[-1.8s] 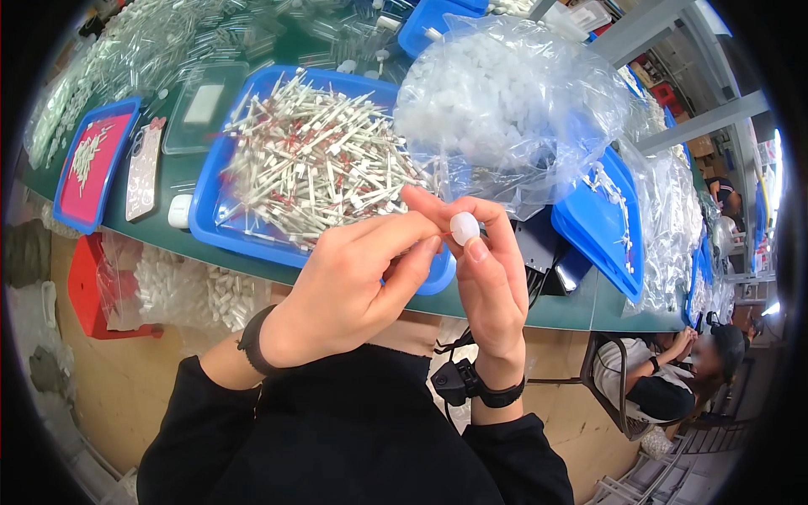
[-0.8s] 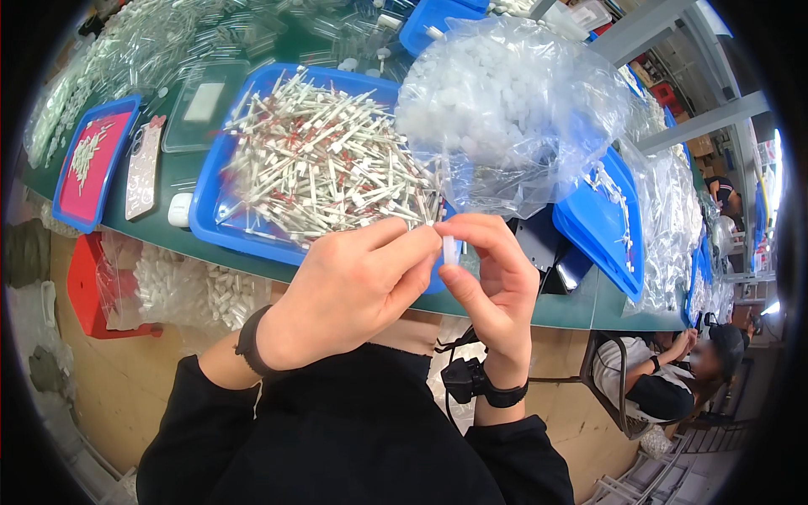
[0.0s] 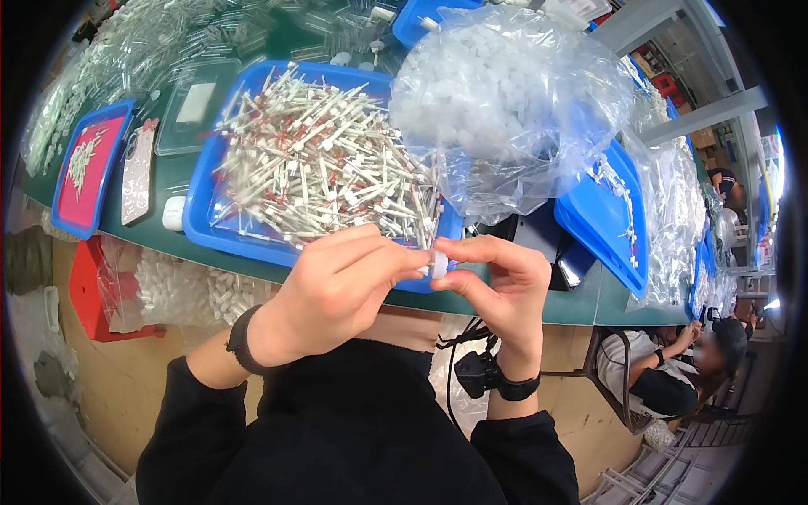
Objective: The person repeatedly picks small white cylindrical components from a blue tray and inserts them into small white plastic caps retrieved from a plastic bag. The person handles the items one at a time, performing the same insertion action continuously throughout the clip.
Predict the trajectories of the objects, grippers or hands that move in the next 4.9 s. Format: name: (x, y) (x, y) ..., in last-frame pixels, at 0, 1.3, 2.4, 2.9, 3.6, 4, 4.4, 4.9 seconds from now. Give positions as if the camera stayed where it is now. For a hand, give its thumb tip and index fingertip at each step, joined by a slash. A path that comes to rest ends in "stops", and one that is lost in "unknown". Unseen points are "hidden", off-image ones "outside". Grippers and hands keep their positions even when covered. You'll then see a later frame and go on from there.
small round white plastic cap: hidden hidden hidden hidden (487, 234) (434, 235) (412, 238) (419, 234)
thin white cylindrical component with red wires: hidden hidden (290, 192) (313, 221) hidden hidden hidden (397, 232)
left hand: (391, 263)/(417, 257) (300, 192)/(323, 167) (275, 197)/(296, 171) (306, 198)/(317, 250) (427, 247)/(445, 261) (404, 249)/(410, 258) (389, 245)/(383, 245) (380, 230)/(388, 224)
right hand: (434, 280)/(441, 249) (653, 205)/(661, 205) (507, 119)/(510, 100) (518, 95)/(519, 73) (486, 255)/(497, 205) (439, 252)/(425, 205) (412, 254)/(406, 216) (415, 252)/(418, 216)

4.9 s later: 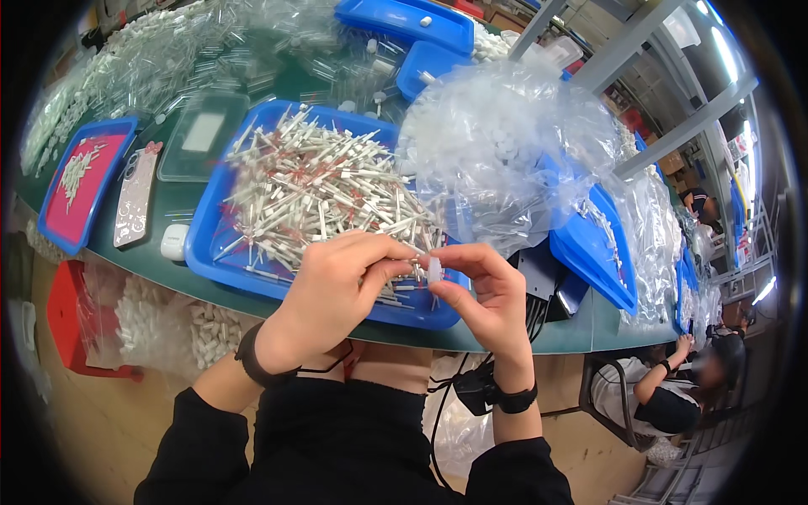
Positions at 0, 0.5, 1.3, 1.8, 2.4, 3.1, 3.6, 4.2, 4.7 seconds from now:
small round white plastic cap: hidden hidden hidden hidden hidden hidden (499, 129) (437, 274) (425, 285)
thin white cylindrical component with red wires: hidden hidden hidden (334, 174) hidden hidden hidden (384, 274) hidden
left hand: (399, 266)/(406, 261) (399, 284)/(406, 278) (322, 185)/(330, 167) (324, 186)/(326, 173) (336, 203)/(346, 170) (362, 246)/(378, 251) (368, 279)/(392, 273) (386, 283)/(391, 274) (390, 295)/(398, 290)
right hand: (431, 287)/(433, 253) (423, 291)/(421, 262) (611, 228)/(624, 216) (659, 499)/(717, 437) (506, 161)/(503, 147) (486, 151)/(487, 145) (495, 145)/(497, 123) (432, 296)/(432, 249) (420, 307)/(419, 261)

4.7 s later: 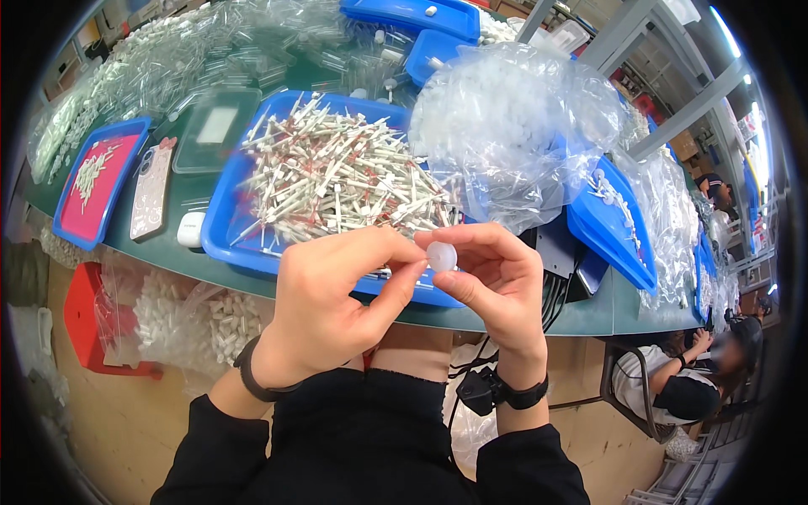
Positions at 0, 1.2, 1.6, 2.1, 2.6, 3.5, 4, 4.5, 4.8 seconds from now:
small round white plastic cap: (442, 256) (429, 270) (424, 268) (419, 280) (474, 265) hidden hidden hidden hidden
thin white cylindrical component with red wires: hidden (404, 260) (411, 269) (425, 266) (438, 262) hidden hidden hidden hidden
thin white cylindrical component with red wires: hidden hidden hidden hidden hidden hidden (321, 170) (360, 219) (365, 245)
left hand: (407, 266)/(414, 260) (391, 264)/(402, 249) (391, 275)/(403, 262) (384, 294)/(403, 270) (390, 272)/(398, 238) (344, 191)/(355, 180) (333, 168)/(328, 162) (356, 221)/(374, 201) (364, 216)/(382, 248)
right hand: (438, 279)/(435, 231) (426, 289)/(432, 253) (420, 284)/(424, 253) (417, 293)/(421, 265) (459, 285)/(466, 248) (632, 205)/(636, 206) (526, 127)/(523, 118) (501, 146)/(502, 140) (504, 143)/(508, 141)

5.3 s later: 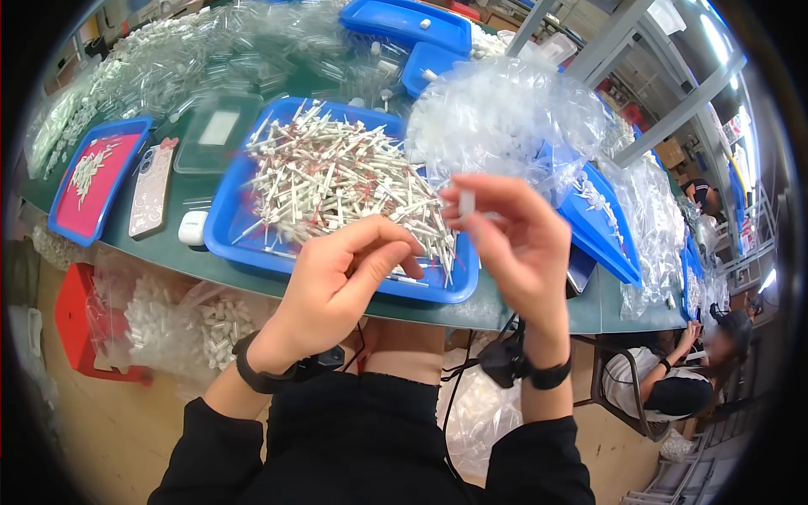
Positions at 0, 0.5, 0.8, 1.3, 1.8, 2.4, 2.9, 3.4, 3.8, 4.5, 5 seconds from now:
small round white plastic cap: (466, 202) (463, 239) (454, 254) (448, 258) (440, 262) (430, 271) (429, 276) (440, 281) hidden hidden hidden
thin white cylindrical component with red wires: (392, 248) (415, 257) (430, 262) hidden hidden (412, 267) (419, 274) hidden hidden hidden hidden
left hand: (395, 246)/(413, 246) (407, 269)/(421, 261) (412, 267)/(419, 261) (405, 267)/(415, 256) (400, 271)/(409, 259) (398, 275)/(401, 259) (396, 279)/(407, 265) (407, 290)/(424, 264) (348, 213)/(357, 194) (346, 218)/(350, 189) (356, 241)/(390, 224)
right hand: (467, 218)/(461, 176) (461, 260)/(453, 208) (456, 276)/(439, 230) (449, 276)/(435, 233) (437, 280)/(428, 236) (431, 289)/(431, 254) (430, 286)/(432, 261) (449, 289)/(455, 259) (630, 211)/(635, 202) (504, 141)/(497, 135) (504, 126)/(505, 122)

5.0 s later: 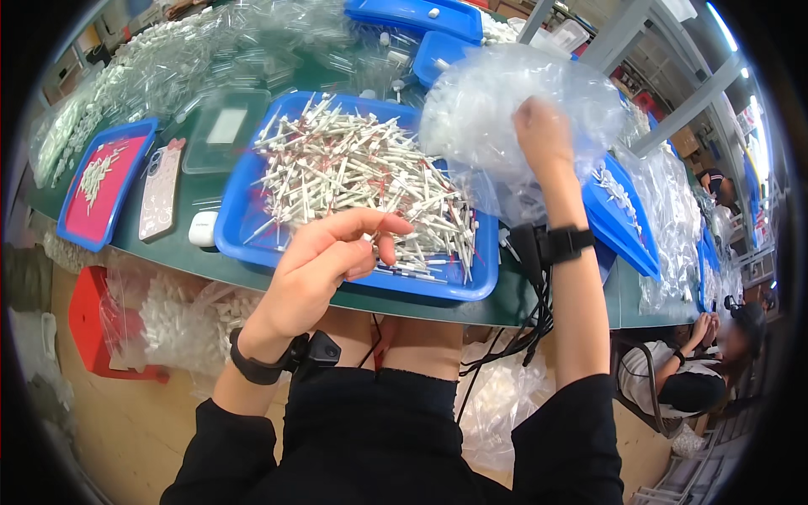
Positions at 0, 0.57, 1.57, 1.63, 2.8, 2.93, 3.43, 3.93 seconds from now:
small round white plastic cap: hidden (454, 249) (445, 266) (445, 266) (437, 284) (437, 282) (431, 277) (624, 220)
thin white cylindrical component with red wires: hidden (431, 260) (429, 266) (429, 265) (427, 285) hidden hidden hidden
left hand: (368, 240)/(403, 222) (411, 262)/(419, 253) (399, 268)/(418, 253) (401, 271)/(421, 256) (398, 289)/(416, 280) (394, 286)/(417, 277) (395, 287)/(416, 270) (402, 223)/(411, 202)
right hand: (517, 116)/(518, 112) (453, 270)/(465, 208) (445, 286)/(451, 249) (443, 285)/(450, 249) (429, 301)/(436, 272) (427, 299)/(435, 269) (429, 294)/(436, 260) (617, 225)/(625, 204)

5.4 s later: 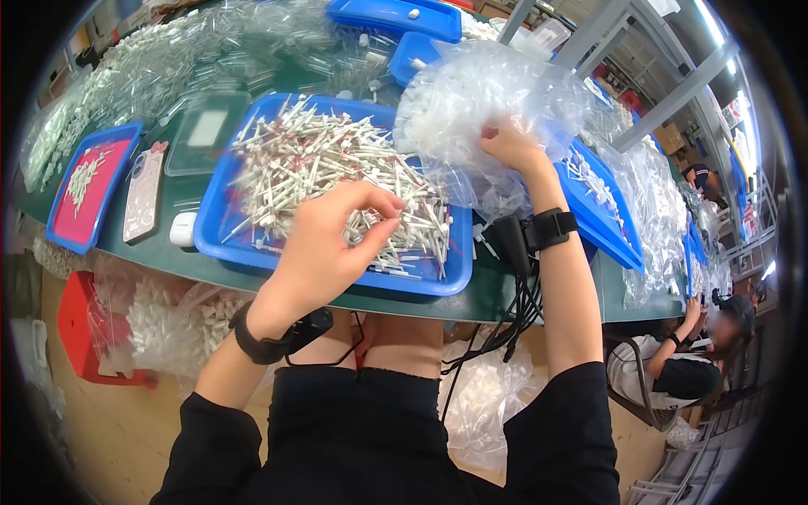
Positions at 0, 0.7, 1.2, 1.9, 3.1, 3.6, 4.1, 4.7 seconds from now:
small round white plastic cap: hidden (455, 232) (439, 251) (423, 261) (634, 190) hidden hidden hidden
thin white cylindrical component with red wires: (399, 212) (406, 233) (412, 253) (401, 253) hidden hidden hidden hidden
thin white cylindrical component with red wires: hidden hidden hidden hidden hidden hidden (384, 186) (351, 178)
left hand: (391, 224)/(387, 220) (388, 246)/(398, 240) (395, 250)/(405, 244) (381, 259)/(393, 238) (395, 238)/(414, 207) (388, 234)/(398, 226) (386, 193)/(384, 181) (347, 194)/(363, 178)
right hand: (483, 139)/(487, 128) (454, 252)/(449, 207) (436, 276)/(432, 224) (424, 276)/(422, 239) (627, 204)/(638, 183) (615, 162)/(622, 151) (477, 141)/(488, 136) (487, 141)/(490, 147)

